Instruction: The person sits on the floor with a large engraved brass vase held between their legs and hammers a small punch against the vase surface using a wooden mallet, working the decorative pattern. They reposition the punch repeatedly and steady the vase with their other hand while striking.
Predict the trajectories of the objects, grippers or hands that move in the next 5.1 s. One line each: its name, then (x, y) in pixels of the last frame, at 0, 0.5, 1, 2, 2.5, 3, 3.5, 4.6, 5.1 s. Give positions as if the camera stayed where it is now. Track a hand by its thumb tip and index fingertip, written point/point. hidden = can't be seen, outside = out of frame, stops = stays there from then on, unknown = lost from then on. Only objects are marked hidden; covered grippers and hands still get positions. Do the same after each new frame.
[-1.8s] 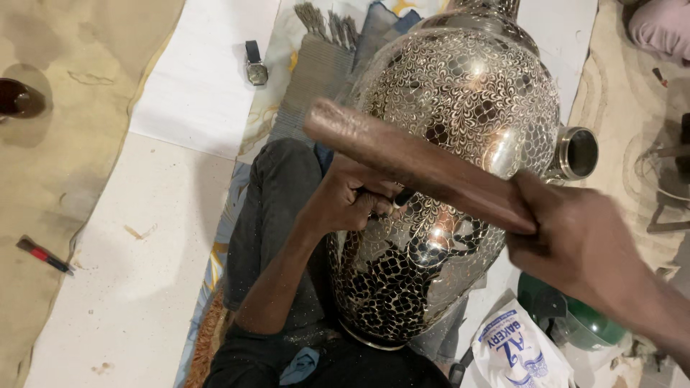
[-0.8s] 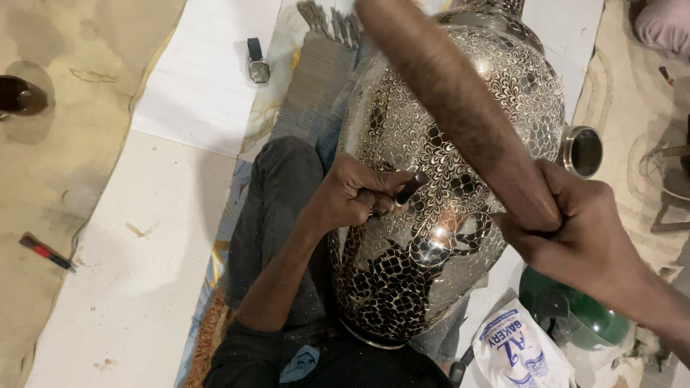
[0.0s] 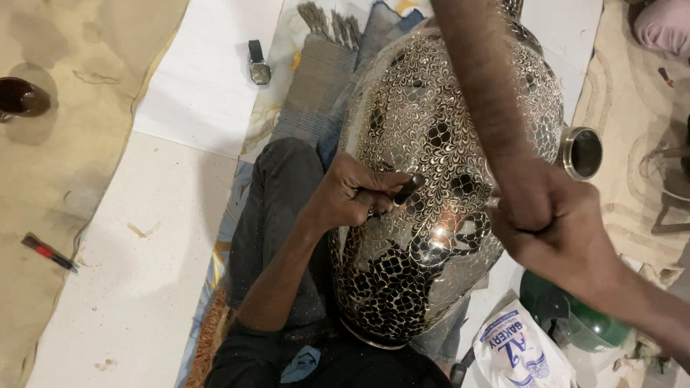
wooden mallet stick: (491, 102) (445, 143) (444, 137) (427, 165) (424, 162) (413, 136) (388, 142) (393, 136) (501, 117)
small dark metal punch: (408, 191) (409, 192) (409, 194) (407, 199) (403, 195) (390, 180) (388, 182) (390, 183) (304, 124)
left hand: (379, 192)/(405, 180) (377, 188)/(406, 177) (381, 192)/(404, 187) (377, 194)/(410, 184) (378, 193)/(397, 186) (382, 190)/(393, 173) (381, 186)/(389, 172) (378, 182)/(390, 178) (324, 138)/(322, 139)
right hand: (506, 218)/(500, 181) (510, 237)/(522, 221) (505, 232)/(513, 210) (508, 240)/(508, 220) (516, 234)/(517, 216) (480, 226)/(474, 190) (490, 184)/(487, 180) (479, 195)/(481, 176) (516, 232)/(529, 208)

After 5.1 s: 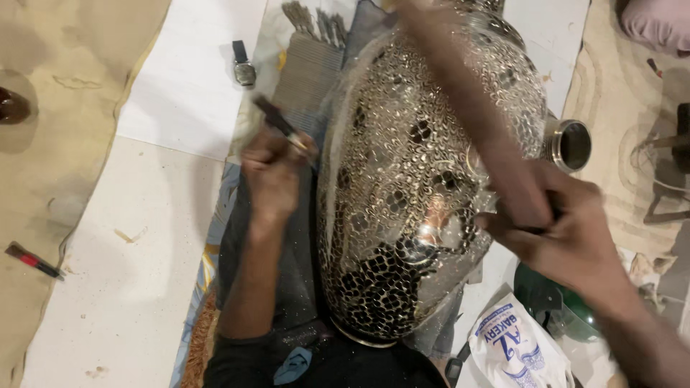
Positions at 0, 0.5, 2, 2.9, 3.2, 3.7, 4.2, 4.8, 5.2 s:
large engraved brass vase: (425, 168) (425, 168) (451, 180) (438, 174) (445, 170) (440, 173) (441, 172) (419, 163) (406, 157)
wooden mallet stick: (478, 113) (511, 272) (526, 286) hidden hidden hidden hidden hidden (537, 249)
small dark metal punch: (282, 125) (234, 208) hidden (365, 84) (362, 71) hidden hidden (323, 66) (313, 57)
left hand: (303, 138)/(300, 139) (261, 214)/(245, 199) (436, 97)/(457, 94) (390, 61)/(402, 54) (393, 44)/(400, 53) (385, 73)/(384, 70) (397, 89)/(407, 90) (345, 55)/(359, 54) (330, 39)/(348, 44)
right hand: (495, 228)/(507, 203) (461, 299)/(463, 299) (506, 292)/(511, 280) (564, 186)/(519, 163) (535, 178)/(498, 154) (546, 187)/(518, 166) (560, 187)/(524, 169) (495, 174)/(477, 158) (483, 169)/(460, 153)

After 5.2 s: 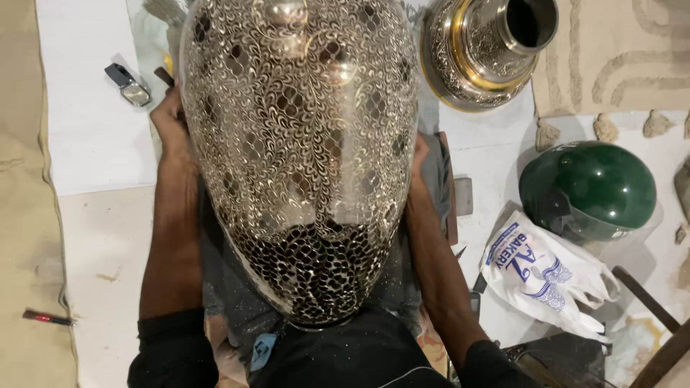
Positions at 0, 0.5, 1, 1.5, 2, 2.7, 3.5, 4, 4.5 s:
large engraved brass vase: (304, 140) (305, 135) (309, 135) (320, 136) (315, 124) stops
wooden mallet stick: (448, 192) (448, 192) (448, 192) (448, 192) (453, 198) (466, 212) (384, 217) (406, 250) (379, 242)
small dark metal punch: (166, 79) (167, 95) (168, 110) (168, 125) (159, 231) (373, 222) (329, 252) hidden hidden
left hand: (170, 54)/(199, 47) (213, 85)/(249, 79) (192, 72)/(231, 60) (179, 107)/(170, 99) (186, 221)/(169, 218) (386, 243)/(379, 217) (325, 251)/(330, 227) (323, 252)/(320, 241) (325, 252)/(317, 243)
right hand: (415, 112)/(384, 104) (393, 107)/(392, 94) (397, 95)/(378, 87) (449, 121)/(432, 90) (449, 222)/(458, 209) (455, 237)/(450, 230) (445, 274)/(444, 247) (466, 262)/(470, 242) (448, 260)/(447, 228)

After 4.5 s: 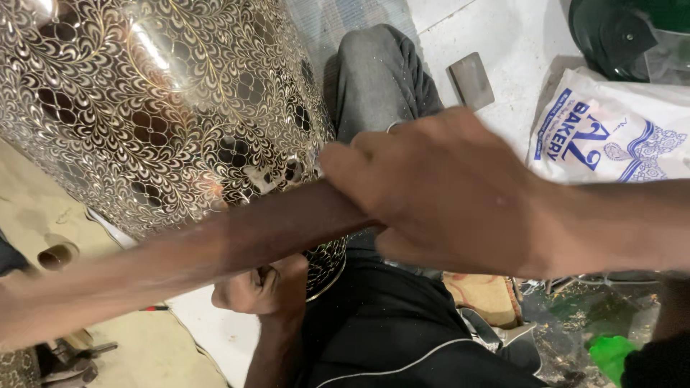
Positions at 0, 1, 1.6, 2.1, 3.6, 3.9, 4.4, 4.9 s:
wooden mallet stick: (205, 253) (194, 253) (211, 239) (213, 208) (216, 208) (217, 226) (222, 219) (218, 224)
left hand: (276, 229)/(261, 224) (265, 239)/(261, 250) (262, 248)/(265, 268) (263, 248)/(268, 272) (286, 234)/(287, 232) (290, 226)/(286, 214) (280, 224)/(281, 237) (290, 228)/(288, 223)
right hand: (384, 212)/(361, 175) (359, 212)/(351, 182) (384, 193)/(365, 165) (383, 191)/(357, 158) (394, 193)/(386, 163) (387, 202)/(375, 154) (403, 200)/(393, 164) (380, 195)/(367, 157)

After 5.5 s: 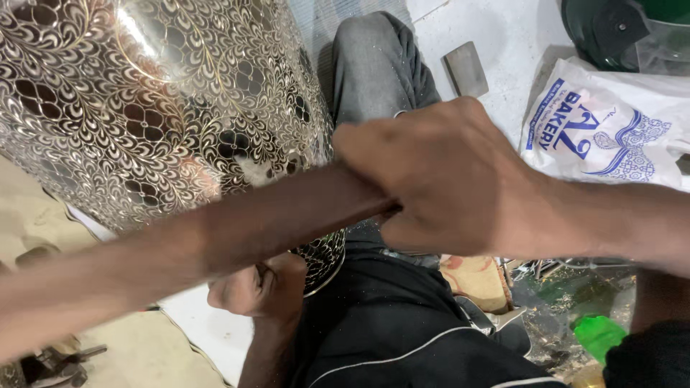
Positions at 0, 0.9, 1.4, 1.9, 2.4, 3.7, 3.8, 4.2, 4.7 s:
wooden mallet stick: (205, 246) (196, 230) (186, 261) (194, 269) (200, 110) (213, 230) (209, 237) (209, 233) (208, 219)
left hand: (257, 239)/(257, 225) (262, 241)/(260, 229) (281, 238)/(269, 229) (267, 235)/(259, 228) (270, 239)/(235, 220) (252, 248)/(252, 243) (251, 251)/(252, 247) (252, 249)/(253, 257) (252, 234)/(260, 236)
right hand: (392, 204)/(381, 171) (384, 206)/(371, 184) (358, 215)/(347, 176) (367, 206)/(353, 188) (372, 201)/(364, 173) (384, 208)/(373, 171) (387, 212)/(374, 178) (388, 204)/(376, 169) (393, 199)/(381, 185)

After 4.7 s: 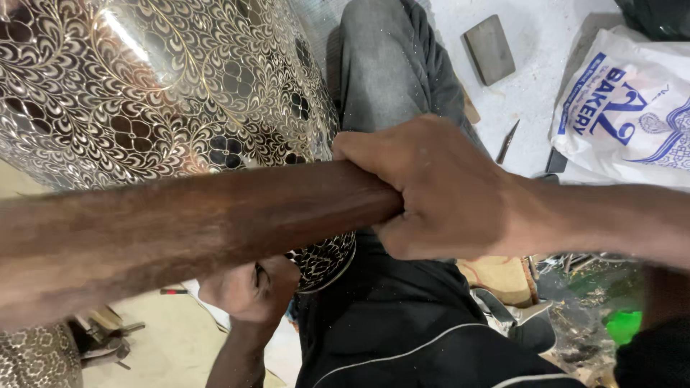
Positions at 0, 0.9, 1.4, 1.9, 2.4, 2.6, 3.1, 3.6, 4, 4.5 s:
wooden mallet stick: (199, 228) (197, 237) (222, 169) (177, 239) (185, 239) (182, 234) (184, 149) (175, 221) (180, 213) (232, 192)
left hand: (254, 235)/(262, 237) (261, 250)/(264, 241) (258, 219)/(248, 204) (247, 250)/(244, 256) (247, 242)/(242, 229) (254, 251)/(250, 252) (257, 223)/(250, 215) (248, 234)/(247, 217) (244, 230)/(246, 212) (252, 241)/(259, 218)
right hand: (394, 202)/(380, 188) (389, 210)/(388, 190) (386, 188)/(366, 159) (373, 219)/(353, 185) (360, 206)/(348, 173) (367, 214)/(353, 180) (352, 201)/(340, 173) (372, 204)/(367, 181) (380, 205)/(377, 186) (392, 195)/(388, 172)

